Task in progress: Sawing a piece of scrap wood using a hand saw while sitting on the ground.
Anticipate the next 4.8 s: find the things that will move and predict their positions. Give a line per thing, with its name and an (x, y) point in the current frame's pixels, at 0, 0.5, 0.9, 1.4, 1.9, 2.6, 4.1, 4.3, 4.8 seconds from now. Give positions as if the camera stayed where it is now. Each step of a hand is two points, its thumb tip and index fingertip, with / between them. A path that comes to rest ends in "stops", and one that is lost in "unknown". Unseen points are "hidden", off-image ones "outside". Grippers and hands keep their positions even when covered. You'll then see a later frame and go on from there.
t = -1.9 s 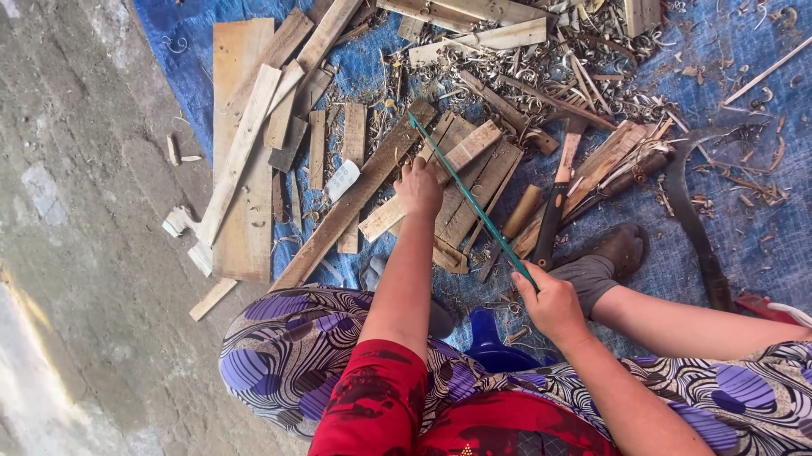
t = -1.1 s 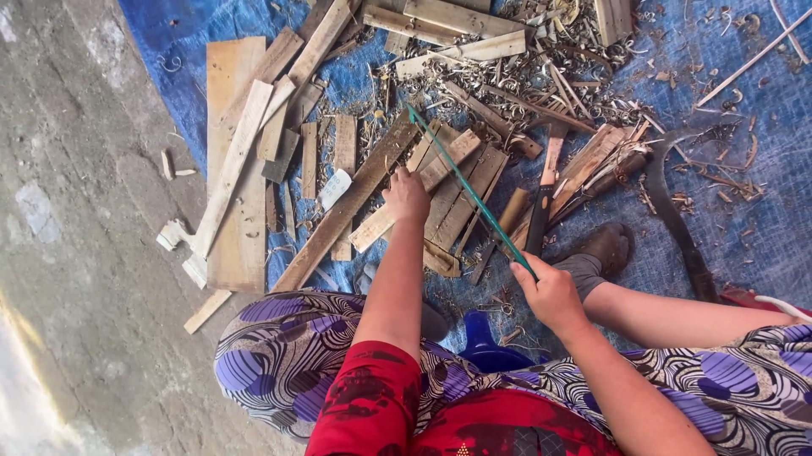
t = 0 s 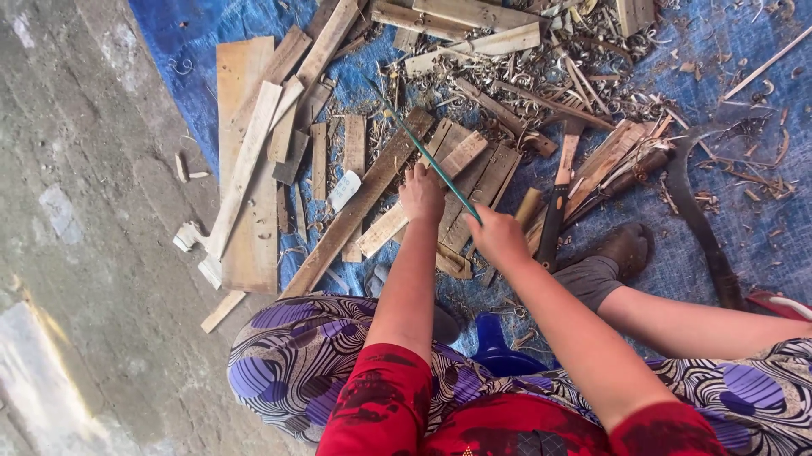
green hacksaw: (425, 153) (466, 209) (437, 150) (454, 174) (461, 190) (452, 178) (449, 204) (420, 170) (447, 197)
short pale wood plank: (422, 194) (421, 195) (408, 199) stops
left hand: (445, 191)/(432, 177) (444, 191)/(430, 175) (428, 188)/(417, 181) (440, 188)/(425, 177) (443, 188)/(427, 178) (434, 182)/(427, 176) (433, 184)/(429, 179) (430, 185)/(428, 181) (429, 172)/(425, 177)
right hand: (468, 217)/(469, 209) (514, 279)/(516, 268) (479, 212)/(476, 203) (503, 245)/(502, 233) (510, 256)/(512, 243) (499, 246)/(499, 234) (505, 271)/(509, 253) (470, 231)/(476, 219) (501, 266)/(505, 251)

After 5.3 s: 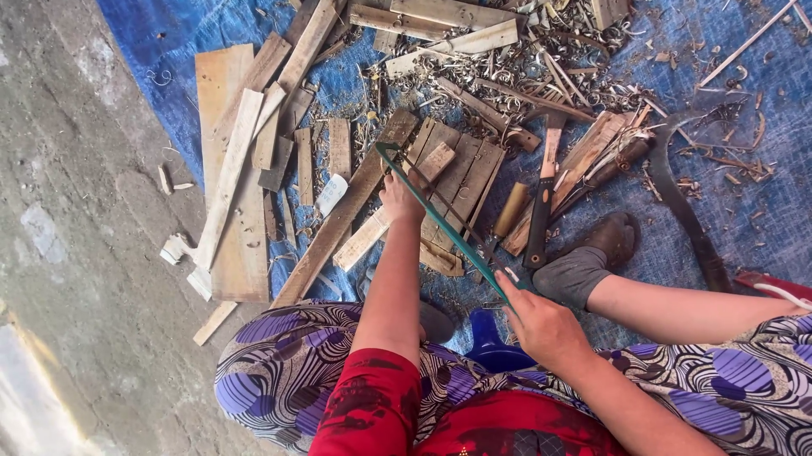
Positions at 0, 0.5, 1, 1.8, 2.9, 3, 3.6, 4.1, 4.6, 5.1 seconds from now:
green hacksaw: (443, 223) (386, 160) (423, 201) (446, 173) (460, 196) (461, 194) (418, 171) (432, 211) (402, 173) (430, 202)
right hand: (509, 312)/(501, 271) (444, 232)/(433, 198) (480, 279)/(474, 247) (492, 243)/(491, 221) (511, 268)/(508, 243) (513, 267)/(510, 243) (452, 222)/(453, 199) (488, 288)/(484, 257) (459, 242)/(454, 215) (488, 282)/(485, 250)

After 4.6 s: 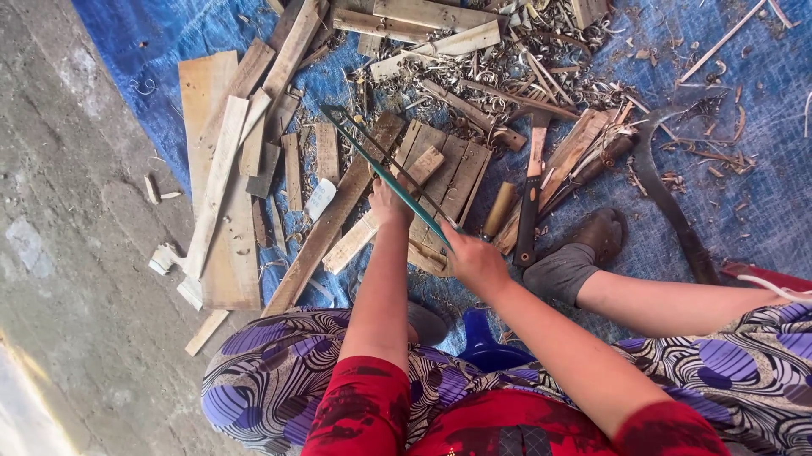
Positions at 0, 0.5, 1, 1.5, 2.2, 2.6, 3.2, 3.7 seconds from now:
green hacksaw: (388, 179) (417, 207) (367, 153) (411, 201) (421, 161) (428, 178) (416, 158) (442, 177)
right hand: (448, 245)/(442, 219) (478, 284)/(473, 252) (423, 225)/(417, 196) (469, 278)/(465, 247) (469, 230)/(469, 209) (475, 243)/(476, 224) (463, 224)/(463, 204) (496, 247)/(494, 226)

